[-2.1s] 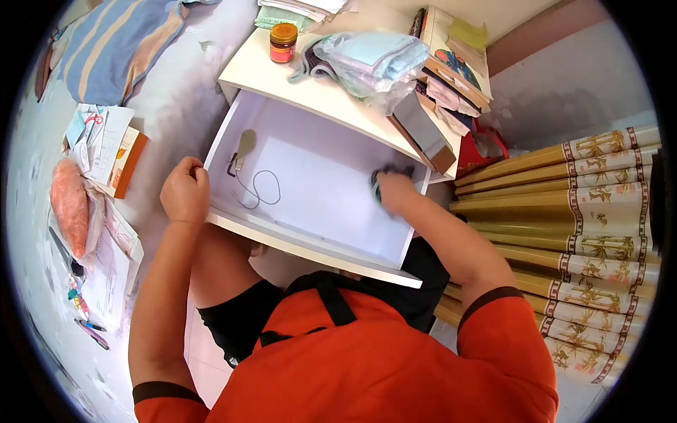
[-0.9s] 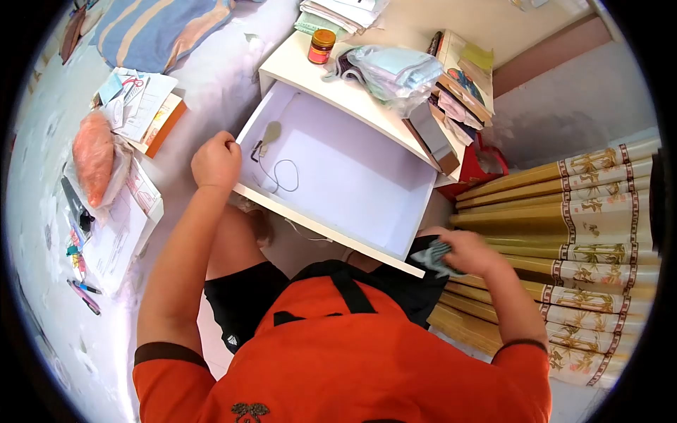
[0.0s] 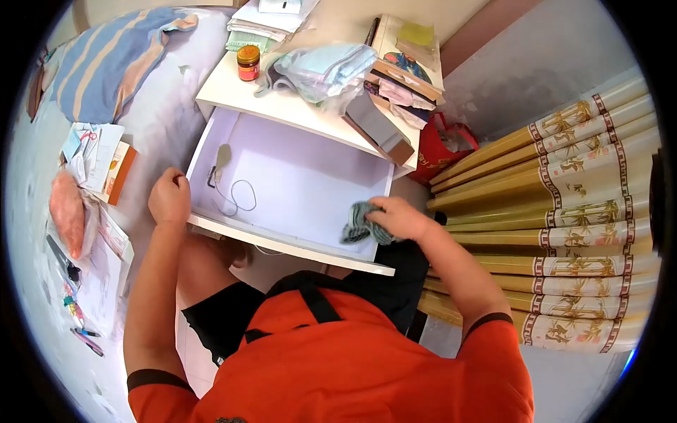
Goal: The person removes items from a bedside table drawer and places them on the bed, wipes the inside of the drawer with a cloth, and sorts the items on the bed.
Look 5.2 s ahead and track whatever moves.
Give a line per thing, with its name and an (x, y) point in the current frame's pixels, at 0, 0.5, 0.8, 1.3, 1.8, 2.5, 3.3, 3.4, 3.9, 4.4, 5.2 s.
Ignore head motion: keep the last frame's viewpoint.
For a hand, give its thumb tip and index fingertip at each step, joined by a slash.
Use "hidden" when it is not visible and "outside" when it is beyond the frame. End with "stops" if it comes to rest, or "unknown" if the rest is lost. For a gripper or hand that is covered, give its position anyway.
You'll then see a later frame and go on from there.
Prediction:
green striped cloth: (363, 223) (333, 194) (355, 178) (284, 226) (207, 220) (402, 249) (286, 216) (254, 223) (227, 219) (263, 155) hidden
left hand: (179, 177)/(181, 178) (179, 177)/(180, 179) (179, 177)/(181, 178) (176, 176)/(178, 176) (174, 177)/(177, 175) (177, 177)/(180, 177) (287, 227)/(283, 205) (255, 217)/(250, 200) (212, 226)/(212, 208) (256, 141)/(245, 138) (362, 147)/(358, 130)
right hand: (372, 214)/(365, 209) (339, 201)/(346, 171) (357, 189)/(360, 169) (294, 229)/(287, 230) (220, 240)/(221, 225) (404, 253)/(408, 242) (309, 256)/(314, 196) (317, 267)/(321, 210) (341, 271)/(344, 262) stops

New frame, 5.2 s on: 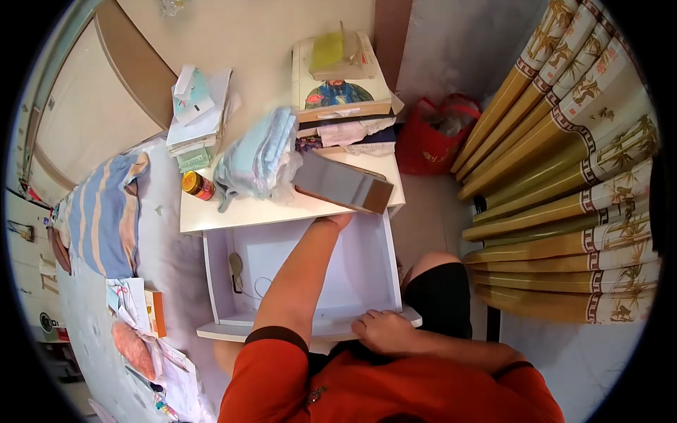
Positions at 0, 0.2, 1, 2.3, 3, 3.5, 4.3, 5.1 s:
green striped cloth: hidden hidden (257, 281) (537, 277) (539, 286) (510, 321) (333, 355) (310, 332)
left hand: (349, 192)/(339, 176) (314, 199)/(303, 184) (244, 278)/(240, 262) (523, 271)/(522, 235) (533, 286)/(538, 256) (482, 303)/(488, 250) (289, 358)/(295, 331) (313, 344)/(302, 334)
right hand: (364, 335)/(365, 329) (363, 337)/(364, 330) (361, 289)/(358, 279) (554, 237)/(555, 216) (562, 257)/(558, 245) (549, 267)/(539, 259) (435, 372)/(410, 346) (367, 322)/(360, 302)

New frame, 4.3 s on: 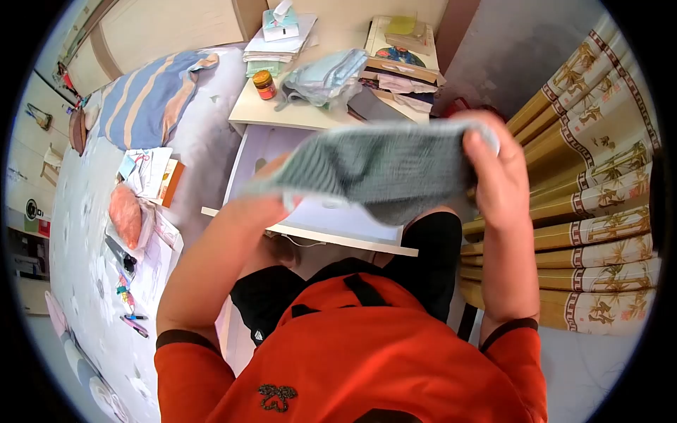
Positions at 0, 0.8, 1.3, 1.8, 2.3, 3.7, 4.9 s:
green striped cloth: (376, 169) (317, 233) (233, 217) (350, 206) (399, 199) (314, 215) (348, 237)
left hand: (319, 196)/(332, 177) (315, 246)/(309, 233) (219, 223)/(221, 207) (344, 245)/(348, 220) (305, 218)/(300, 212) (301, 217)/(288, 195) (333, 226)/(335, 213)
right hand: (463, 145)/(445, 138) (375, 230)/(374, 210) (377, 224)/(374, 210) (369, 201)/(348, 204) (396, 223)/(391, 204) (312, 205)/(304, 212) (360, 207)/(353, 194)

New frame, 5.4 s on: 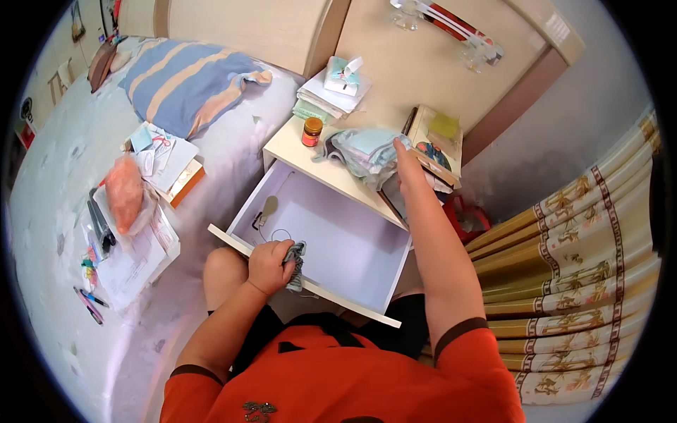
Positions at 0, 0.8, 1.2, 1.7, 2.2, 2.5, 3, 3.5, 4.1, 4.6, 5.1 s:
green striped cloth: (295, 264) (296, 267) (295, 266) (295, 265) (296, 266) (295, 265) (295, 265) (296, 267) (332, 284) (325, 293) (324, 290)
plastic bag of blue face masks: (369, 152) (385, 177) (359, 225) (358, 212) stops
gray and brown flat case: (394, 197) (394, 197) (394, 197) (394, 197) (394, 197) (395, 197) (323, 259) (309, 263) stops
left hand: (292, 258)/(291, 244) (290, 260)/(290, 246) (291, 260)/(289, 246) (290, 261)/(290, 245) (290, 260)/(290, 244) (290, 259)/(290, 244) (291, 258)/(291, 244) (292, 260)/(291, 245) (200, 276)/(202, 266) (134, 281)/(135, 284) (104, 216)/(91, 217)
right hand: (396, 141)/(397, 149) (407, 176)/(401, 170) (379, 230)/(379, 225) (370, 213)/(366, 227) (384, 224)/(401, 198) (391, 223)/(410, 193) (332, 281)/(328, 255) (316, 261)/(311, 247) (333, 281)/(329, 267) (329, 297)/(327, 280) (325, 296)/(325, 279)

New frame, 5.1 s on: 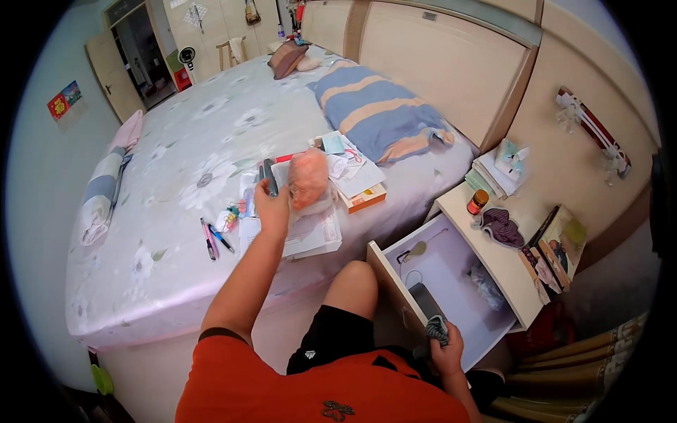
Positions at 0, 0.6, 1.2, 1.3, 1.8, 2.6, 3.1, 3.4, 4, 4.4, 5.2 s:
green striped cloth: (437, 331) (434, 330) (449, 347) (447, 350) (449, 347) (445, 351) (442, 351) (444, 349) stops
orange plastic-wrapped bundle: (308, 177) (314, 174) (374, 197) (417, 238) (475, 329) (468, 338) stops
left hand: (286, 187)/(268, 180) (316, 177)/(290, 166) (374, 187)/(368, 185) (416, 228)/(417, 228) (475, 330)/(474, 310) (473, 316)/(474, 307) (348, 193)/(343, 199) (352, 183)/(352, 189) (320, 216)/(319, 206) (245, 207)/(238, 207) (311, 189)/(303, 193)
right hand: (435, 336)/(443, 323) (433, 338)/(442, 323) (445, 355)/(456, 337) (444, 358)/(455, 341) (442, 359)/(455, 345) (441, 359)/(452, 345) (441, 355)/(452, 344) (442, 356)/(454, 345) (446, 356)/(455, 338) stops

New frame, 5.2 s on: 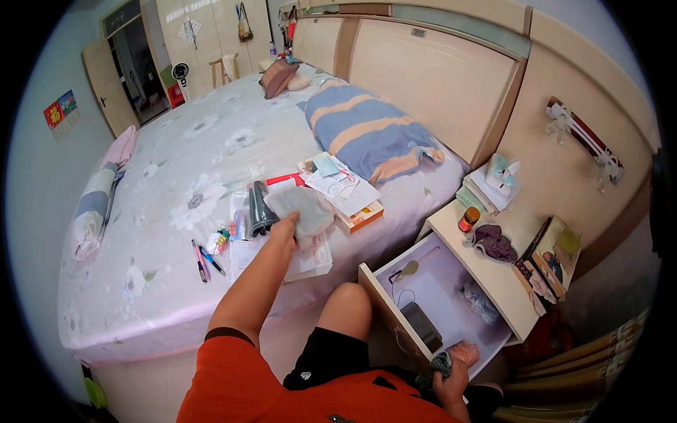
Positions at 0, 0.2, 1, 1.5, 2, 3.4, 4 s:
green striped cloth: (441, 365) (440, 365) (442, 364) (442, 365) (441, 365) (377, 294) (358, 306)
translucent bagged plastic box: (301, 210) (299, 209) (196, 233) (193, 241) stops
dark roll in clear plastic: (260, 208) (260, 208) (260, 208) (260, 203) (236, 204) (239, 244) (239, 251)
stack of papers with red folder: (296, 249) (296, 249) (296, 249) (296, 249) (296, 249) (296, 260) (292, 269)
left hand: (300, 212)/(293, 215) (307, 214)/(292, 216) (199, 232)/(191, 230) (268, 228)/(276, 217) (238, 227)/(239, 212) (250, 281)/(263, 279) (258, 295)/(263, 286)
right hand: (441, 372)/(449, 356) (441, 372)/(449, 357) (441, 371)/(448, 357) (441, 373)/(447, 359) (441, 372)/(448, 357) (378, 265)/(365, 272) (321, 277)/(318, 272)

